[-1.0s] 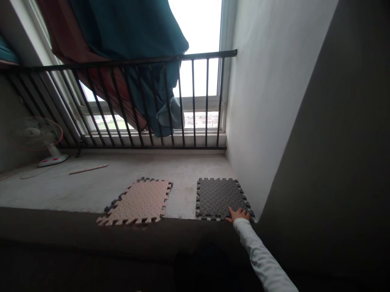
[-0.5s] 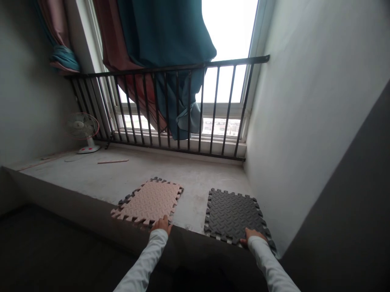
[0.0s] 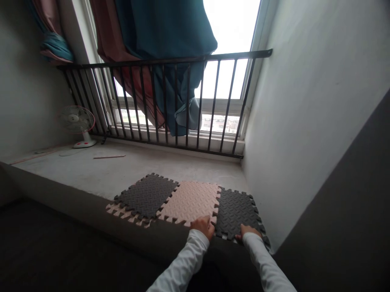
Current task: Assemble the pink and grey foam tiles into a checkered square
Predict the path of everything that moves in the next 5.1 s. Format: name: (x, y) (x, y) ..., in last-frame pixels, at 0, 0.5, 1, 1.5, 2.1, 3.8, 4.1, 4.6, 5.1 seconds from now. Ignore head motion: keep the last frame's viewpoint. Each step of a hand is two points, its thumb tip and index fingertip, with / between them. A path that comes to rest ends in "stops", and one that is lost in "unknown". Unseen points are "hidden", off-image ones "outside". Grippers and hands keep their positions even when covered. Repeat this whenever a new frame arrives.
pink foam tile: (191, 201) (195, 206) (183, 198) stops
grey foam tile: (147, 194) (147, 194) (147, 194) (147, 194) (147, 194) (147, 194) (145, 188) (150, 186) (225, 193)
left hand: (209, 224)/(210, 222) (215, 241)/(212, 226) (199, 220)/(198, 213) (202, 222)/(203, 214) (206, 219)/(206, 213) (158, 189)/(154, 189) (146, 209)/(136, 206) (153, 200)/(152, 196) (214, 213)/(209, 201)

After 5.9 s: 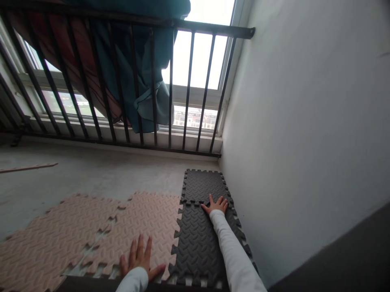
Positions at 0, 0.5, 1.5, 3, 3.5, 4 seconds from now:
pink foam tile: (58, 236) (58, 236) (58, 236) (144, 179) (166, 178) (164, 180)
left hand: (160, 263)/(150, 239) (158, 265)/(150, 239) (161, 269)/(150, 237) (154, 187)/(153, 186) (181, 190)/(182, 191) (180, 194)/(182, 192)

